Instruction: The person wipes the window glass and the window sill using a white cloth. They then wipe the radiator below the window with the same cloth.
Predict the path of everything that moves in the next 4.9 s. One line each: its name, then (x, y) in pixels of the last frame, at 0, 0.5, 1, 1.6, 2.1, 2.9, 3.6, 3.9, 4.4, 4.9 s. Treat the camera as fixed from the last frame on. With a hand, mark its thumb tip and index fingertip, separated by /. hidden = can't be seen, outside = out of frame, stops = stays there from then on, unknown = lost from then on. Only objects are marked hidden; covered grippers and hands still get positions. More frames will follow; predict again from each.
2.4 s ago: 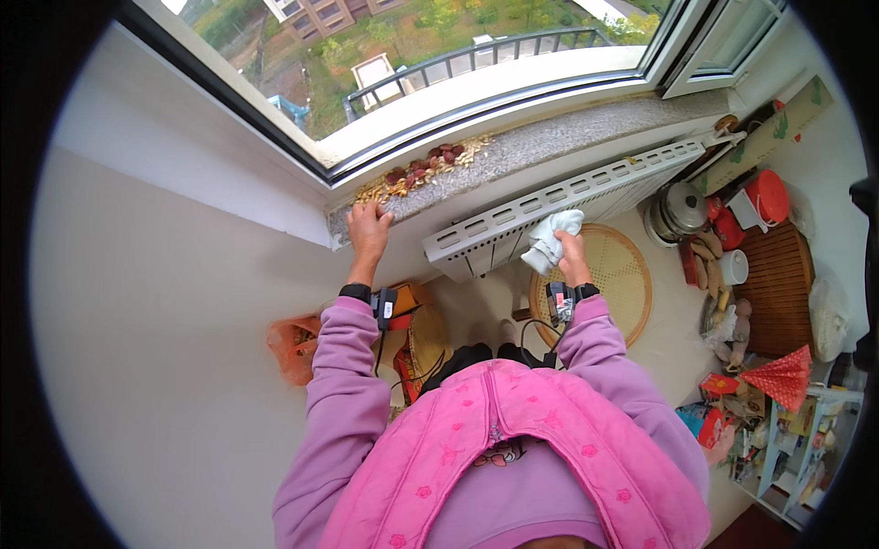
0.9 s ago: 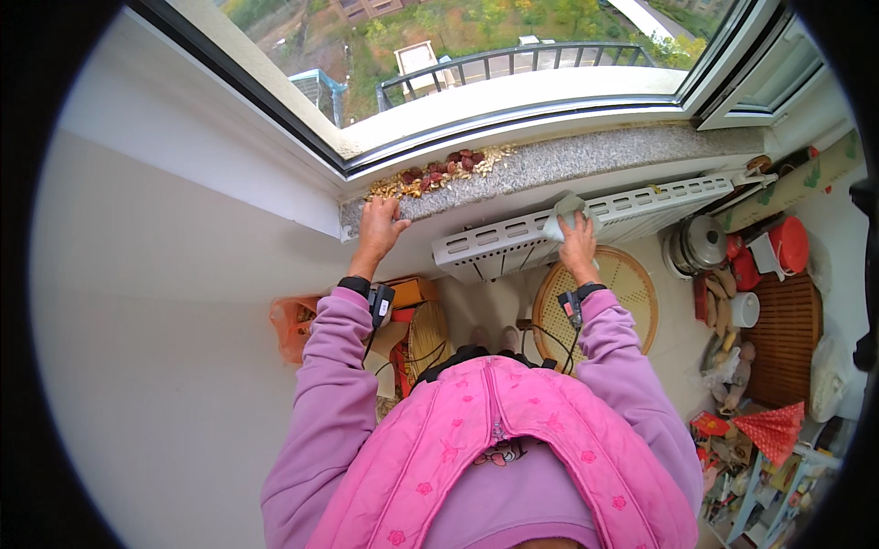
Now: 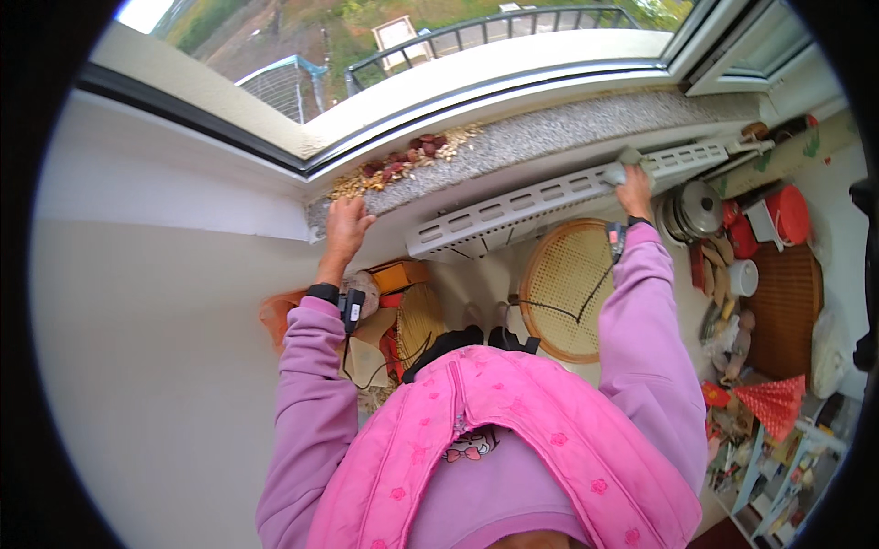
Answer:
white cloth: (625, 166) (543, 193) (502, 215) (569, 205) (450, 254) (621, 334) (615, 353) (606, 375) (637, 392) (630, 423)
left hand: (372, 218)/(360, 217) (371, 218)/(359, 215) (367, 217)/(355, 215) (365, 218)/(353, 215) (362, 214)/(351, 211) (367, 202)/(354, 200) (368, 195)/(357, 194) (372, 210)/(367, 210) (556, 364)/(558, 360) (632, 395)/(640, 394)
right hand: (620, 185)/(624, 166) (517, 206)/(507, 191) (479, 250)/(470, 244) (573, 204)/(584, 186) (459, 249)/(456, 239) (633, 341)/(635, 330) (628, 371)/(633, 351) (620, 381)/(621, 372) (645, 391)/(645, 375) (606, 458)/(635, 435)

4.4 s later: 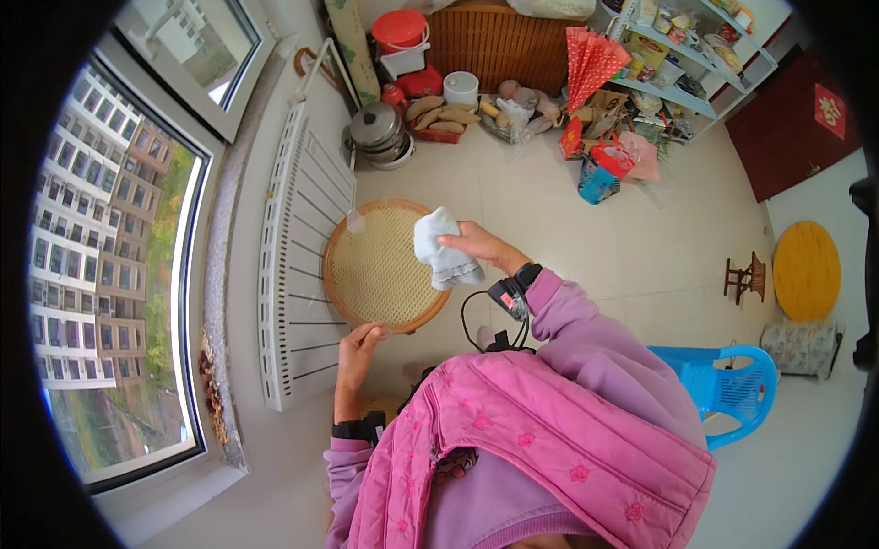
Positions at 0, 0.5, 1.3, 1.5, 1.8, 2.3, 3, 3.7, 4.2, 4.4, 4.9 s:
white cloth: (442, 247) (433, 271) (423, 277) (429, 276) (423, 279) (431, 297) (409, 299) (420, 303) (419, 336) (418, 324) (427, 299)
left hand: (377, 330)/(383, 325) (388, 268)/(423, 250) (447, 297)/(443, 282) (448, 298)/(444, 284) (427, 293)/(433, 283) (411, 304)/(425, 293) (359, 352)/(369, 317) (353, 365)/(358, 334) (355, 377)/(360, 350) (365, 364)/(369, 349) (409, 324)/(420, 320)
right hand: (438, 239)/(430, 235) (469, 303)/(436, 269) (438, 284)/(422, 275) (446, 270)/(428, 265) (438, 285)/(422, 266) (448, 280)/(428, 261) (459, 255)/(442, 244) (471, 281)/(451, 265) (448, 287)/(432, 294) (446, 277)/(430, 284) (421, 306)/(409, 304)

